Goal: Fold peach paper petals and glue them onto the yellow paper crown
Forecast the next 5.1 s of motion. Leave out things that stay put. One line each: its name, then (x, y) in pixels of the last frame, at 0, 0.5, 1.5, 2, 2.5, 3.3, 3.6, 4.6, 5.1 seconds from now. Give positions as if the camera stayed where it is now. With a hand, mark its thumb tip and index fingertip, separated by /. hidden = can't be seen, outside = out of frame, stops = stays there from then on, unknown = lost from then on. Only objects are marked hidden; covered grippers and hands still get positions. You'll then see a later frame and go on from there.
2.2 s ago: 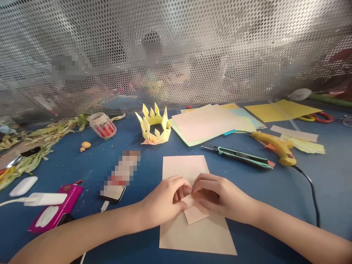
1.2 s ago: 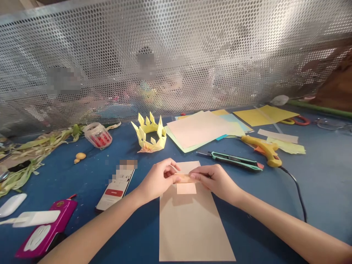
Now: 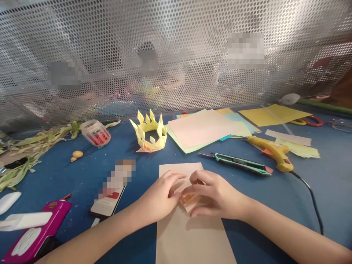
small folded peach paper: (188, 200) (187, 184) (185, 177) (188, 177) (187, 176) (185, 179) (185, 182) (188, 186) (188, 182)
left hand: (180, 192)/(188, 178) (180, 199)/(186, 186) (184, 202)/(187, 184) (186, 196)/(186, 180) (186, 195)/(185, 180) (191, 200)/(185, 183) (182, 196)/(184, 184) (184, 204)/(192, 194) (182, 197)/(188, 185)
right hand: (190, 217)/(185, 197) (200, 180)/(195, 188) (198, 182)/(192, 185) (196, 177)/(198, 175) (197, 175)/(192, 182) (201, 174)/(193, 183) (198, 175)/(194, 183) (203, 184)/(193, 184) (201, 186)/(190, 189)

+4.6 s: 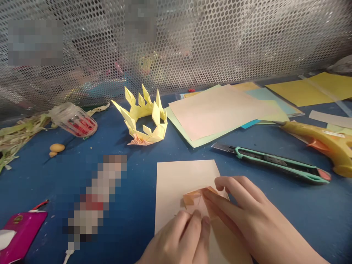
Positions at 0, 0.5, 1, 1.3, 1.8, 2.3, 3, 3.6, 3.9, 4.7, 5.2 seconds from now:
small folded peach paper: (199, 203) (200, 200) (199, 202) (200, 203) (198, 203) (199, 202) (197, 207) (198, 217) (197, 218) (208, 233) (209, 231)
left hand: (193, 235)/(205, 216) (190, 231)/(198, 203) (189, 222)/(200, 209) (183, 211)/(190, 200) (182, 219)/(191, 206) (183, 221)/(190, 200) (181, 206)/(190, 210) (176, 212)/(193, 221) (178, 209)/(187, 221) (194, 221)/(188, 232) (196, 221)/(184, 233)
right hand: (224, 203)/(206, 200) (224, 213)/(202, 210) (225, 218)/(207, 219) (225, 216)/(202, 210) (225, 215)/(202, 213) (227, 223)/(204, 212) (228, 224)/(202, 209) (217, 208)/(199, 200) (208, 218)/(217, 224) (214, 216)/(221, 216) (212, 219)/(219, 222)

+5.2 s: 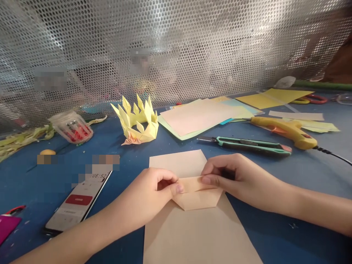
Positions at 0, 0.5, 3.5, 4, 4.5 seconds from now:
small folded peach paper: (197, 193) (198, 196) (205, 217) (201, 210) (201, 206)
left hand: (185, 186)/(174, 200) (191, 189)/(180, 204) unknown
right hand: (198, 180)/(207, 188) (203, 187)/(214, 193) (225, 234)/(214, 221) (219, 221)/(219, 221) (210, 206)/(215, 215)

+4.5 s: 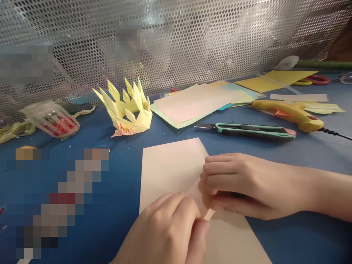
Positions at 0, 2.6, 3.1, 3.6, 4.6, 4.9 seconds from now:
small folded peach paper: (201, 199) (201, 201) (202, 201) (201, 200) (214, 221) (209, 220)
right hand: (210, 200)/(216, 208) (215, 188)/(213, 191) (215, 187)/(215, 191) (210, 195)/(192, 190) (230, 223)/(218, 219) (229, 240)/(221, 233)

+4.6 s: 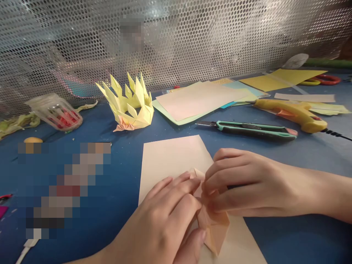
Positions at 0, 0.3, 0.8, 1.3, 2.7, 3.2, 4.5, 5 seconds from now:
small folded peach paper: (209, 213) (204, 211) (208, 226) (211, 222) (205, 215) (205, 209) (208, 207) (209, 209)
left hand: (201, 224)/(205, 206) (213, 241)/(206, 196) (194, 235)/(204, 232) (210, 256)/(210, 224) (206, 255)/(211, 244) (211, 261)/(210, 245) outside/(215, 246) outside/(210, 246)
right hand: (224, 214)/(213, 211) (223, 229)/(215, 224) (224, 237)/(221, 245) (225, 226)/(214, 236) (212, 209)/(210, 221) (210, 196)/(216, 198) (207, 189)/(218, 191) (217, 187)/(208, 195)

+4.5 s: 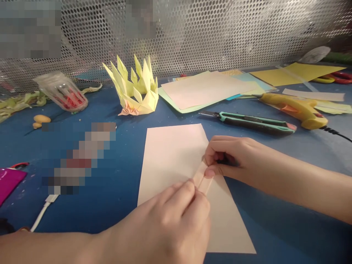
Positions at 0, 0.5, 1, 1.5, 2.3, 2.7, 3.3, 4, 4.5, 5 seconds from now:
small folded peach paper: (202, 181) (204, 181) (197, 197) (213, 86) (201, 123) (206, 126) (208, 128) (219, 122) (214, 127) (217, 127)
left hand: (196, 218)/(205, 209) (186, 230)/(201, 208) (187, 262)/(198, 215) (218, 94)/(191, 93) (206, 113)/(211, 127) (210, 115)/(217, 129) (209, 118)/(216, 129) (214, 118)/(221, 143) (214, 121)/(225, 140) (216, 124)/(227, 131)
right hand: (204, 168)/(213, 170) (212, 165)/(204, 172) (209, 196)/(211, 201) (232, 84)/(221, 121) (205, 121)/(209, 128) (214, 116)/(211, 97) (215, 122)/(218, 128) (235, 111)/(233, 107) (229, 119)/(215, 129) (236, 118)/(222, 118)

